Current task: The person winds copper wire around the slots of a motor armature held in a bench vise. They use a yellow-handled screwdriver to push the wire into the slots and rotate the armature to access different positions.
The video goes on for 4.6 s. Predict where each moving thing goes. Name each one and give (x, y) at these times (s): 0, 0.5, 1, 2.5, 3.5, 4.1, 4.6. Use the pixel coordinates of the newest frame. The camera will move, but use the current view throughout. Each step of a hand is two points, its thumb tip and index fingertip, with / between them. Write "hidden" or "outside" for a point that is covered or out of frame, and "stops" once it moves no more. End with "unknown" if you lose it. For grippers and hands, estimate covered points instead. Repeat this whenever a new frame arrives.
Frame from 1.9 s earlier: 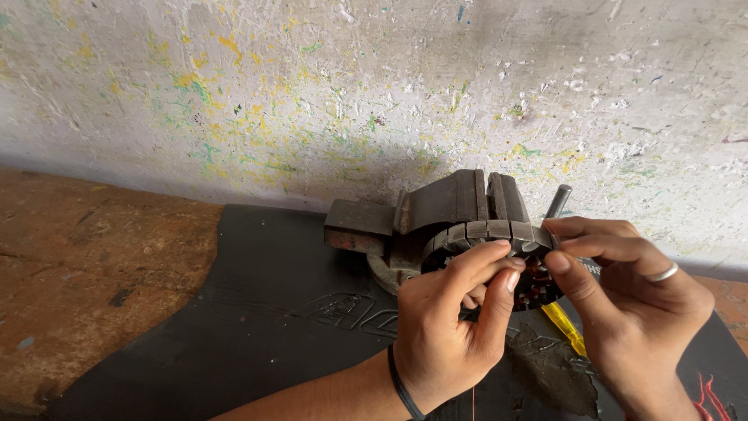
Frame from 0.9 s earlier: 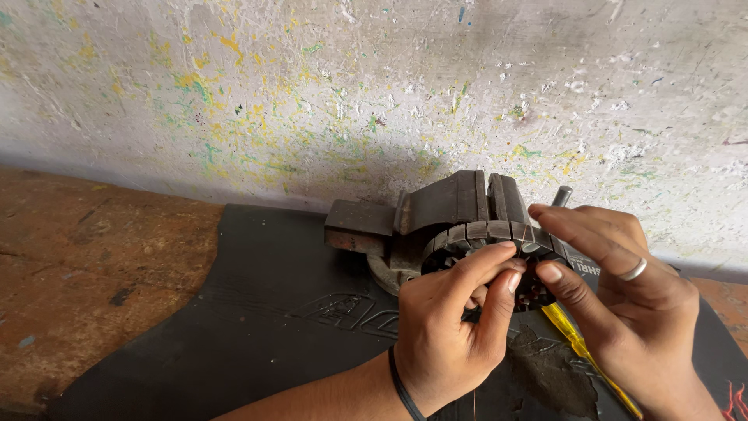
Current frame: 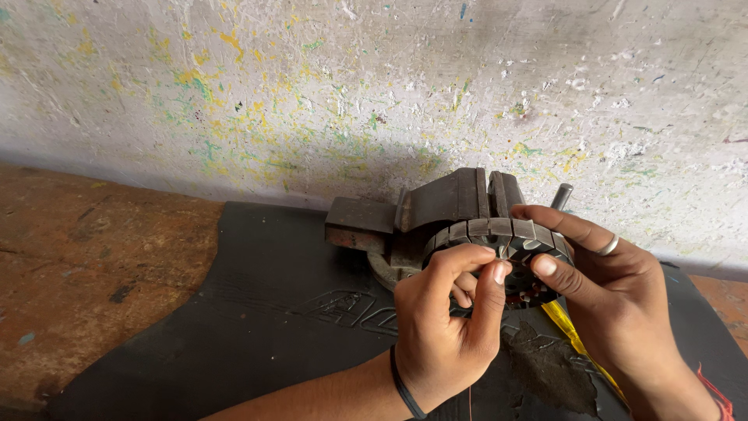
thin copper wire: (470, 399) (490, 405) (494, 404) hidden (528, 346) (522, 346) (517, 345)
left hand: (501, 269)/(489, 251) (513, 285)/(504, 273) (503, 279)/(494, 270) (566, 403)/(552, 394) (505, 264)/(503, 222) (498, 261)/(498, 207) (496, 258)/(498, 210)
right hand: (541, 262)/(530, 215) (537, 268)/(523, 219) (539, 270)/(523, 229) (518, 271)/(517, 248) stops

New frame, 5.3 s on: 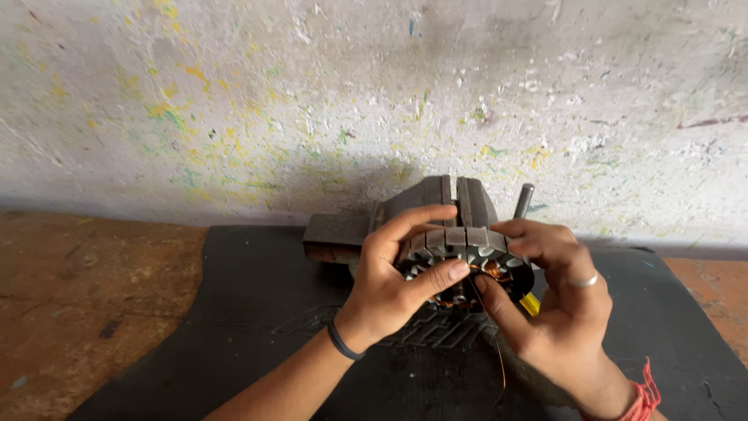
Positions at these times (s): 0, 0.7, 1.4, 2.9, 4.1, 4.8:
thin copper wire: (499, 351) (524, 360) (550, 370) (548, 331) (460, 389) (480, 383)
left hand: (464, 269)/(456, 214) (469, 273)/(459, 221) (471, 265)/(466, 222) (534, 389)/(507, 358) (454, 279)/(467, 311) (484, 287)/(471, 321)
right hand: (479, 281)/(515, 245) (487, 294)/(497, 279) (530, 254)/(544, 248) (528, 248)/(539, 243) (517, 262)/(512, 226) (494, 283)/(498, 226)

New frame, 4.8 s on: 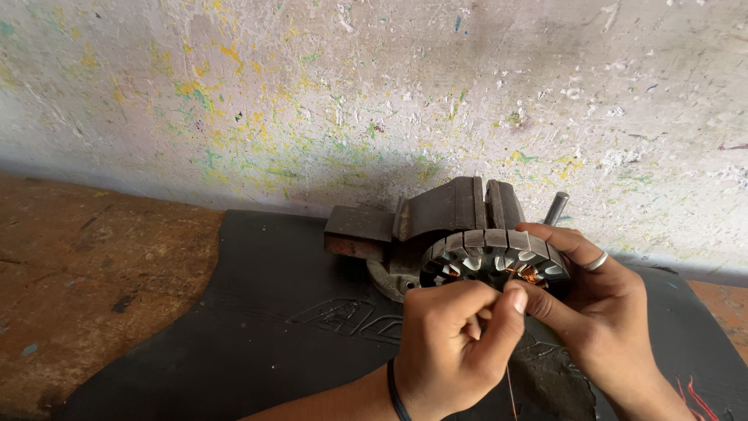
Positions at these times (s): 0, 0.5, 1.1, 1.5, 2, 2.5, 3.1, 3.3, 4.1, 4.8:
thin copper wire: (511, 391) (500, 398) (489, 397) (492, 402) (500, 411) (508, 414) (507, 298) (510, 305) hidden hidden
left hand: (521, 293)/(502, 326) (502, 292)/(481, 333) (499, 282)/(498, 313) (496, 287)/(495, 319) (516, 304)/(494, 345) (520, 313)/(488, 352) (523, 330)/(481, 368) (529, 345)/(483, 378) (552, 381)/(493, 396) outside/(491, 399)
right hand: (521, 291)/(528, 233) (522, 292)/(521, 229) (533, 284)/(528, 230) (529, 292)/(519, 234) (549, 286)/(519, 240) (555, 301)/(517, 235) (548, 284)/(521, 251) (548, 282)/(520, 254) (527, 276)/(521, 257) (517, 271)/(512, 249)

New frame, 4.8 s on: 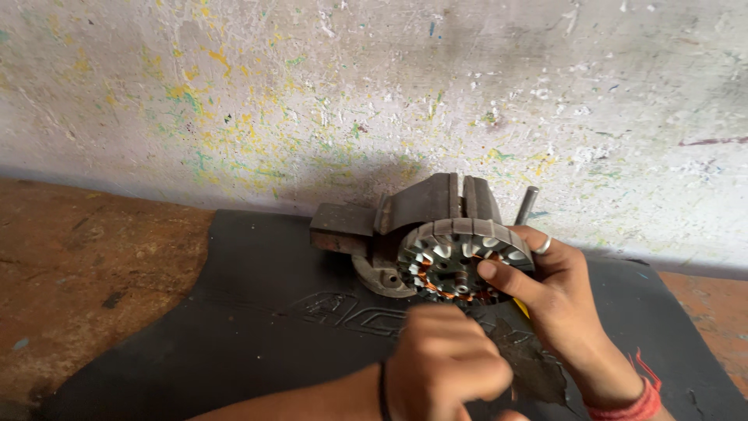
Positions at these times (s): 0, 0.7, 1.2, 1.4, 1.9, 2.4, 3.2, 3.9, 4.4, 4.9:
round slotted motor armature: (465, 262) (486, 262) (486, 259) (484, 262) (487, 263) (488, 264) (485, 265) stops
thin copper wire: hidden hidden (514, 331) (514, 331) (514, 331) (514, 331) (514, 331) (514, 331) (511, 292) (492, 290)
yellow-handled screwdriver: (522, 309) (571, 347) (676, 244) (681, 233) (652, 274) (639, 285) (630, 292) (606, 306) (580, 319) (580, 319)
left hand: (510, 408)/(461, 385) (487, 259)/(508, 205) (495, 261)/(495, 216) (495, 264)/(495, 225) (475, 258)/(492, 222) (476, 257)/(493, 225) (487, 267)/(494, 223) (486, 264)/(494, 226) stops
right hand: (492, 266)/(488, 246) (552, 339)/(572, 339) (655, 237)/(644, 231) (717, 228)/(703, 232) (703, 285)/(650, 281) (673, 294)/(615, 278) (665, 302)/(620, 289) (578, 301)/(600, 305) (533, 310)/(525, 295) (527, 319)/(491, 290)

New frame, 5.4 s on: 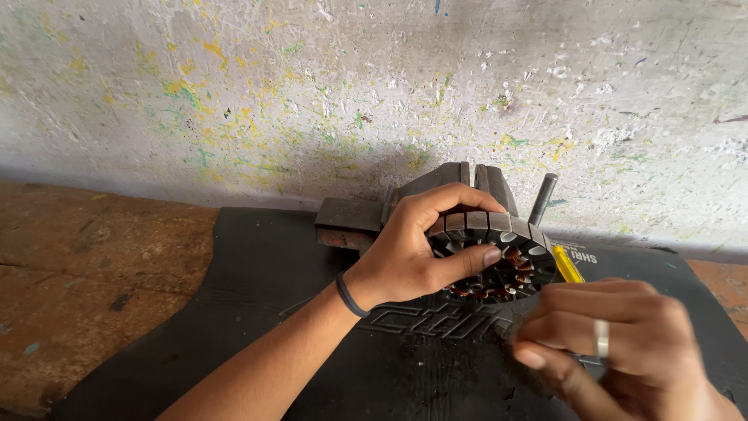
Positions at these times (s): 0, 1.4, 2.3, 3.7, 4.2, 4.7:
thin copper wire: (506, 292) hidden hidden (634, 309) (558, 236) (565, 242)
left hand: (496, 258)/(501, 216) (503, 262)/(506, 219) (500, 261)/(503, 218) (498, 257)/(503, 190) (500, 256)/(539, 246) (490, 255)/(549, 253)
right hand: (525, 342)/(540, 352) (569, 266)/(543, 267) (598, 247)/(579, 226) (552, 227)/(567, 223) (576, 223)/(593, 225) (604, 232)/(623, 235)

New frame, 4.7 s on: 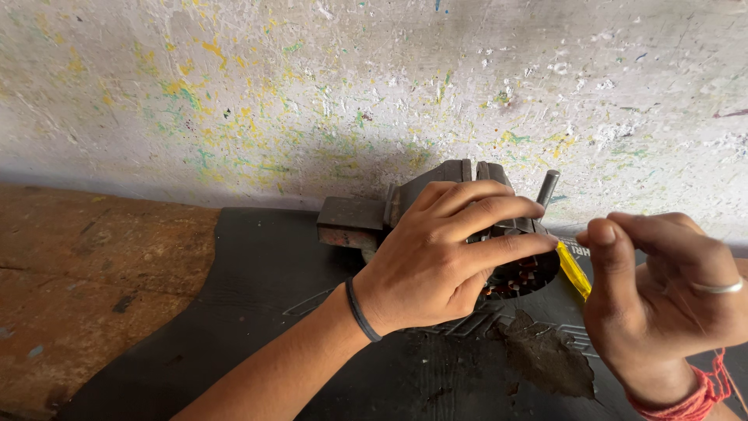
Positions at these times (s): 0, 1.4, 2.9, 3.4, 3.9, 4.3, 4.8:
thin copper wire: (570, 237) (524, 226) (494, 250) (488, 268) (483, 291) (474, 309) hidden
left hand: (494, 252)/(554, 249) (484, 274)/(519, 201) (470, 258)/(485, 215) (470, 250)/(483, 213) (491, 253)/(487, 216) (498, 260)/(487, 224) (499, 260)/(489, 222)
right hand: (609, 227)/(628, 230) (543, 233)/(552, 215) (509, 270)/(516, 259) (510, 307)/(503, 297) (504, 324)/(506, 332) (469, 364)/(492, 374) (474, 411)/(432, 401)

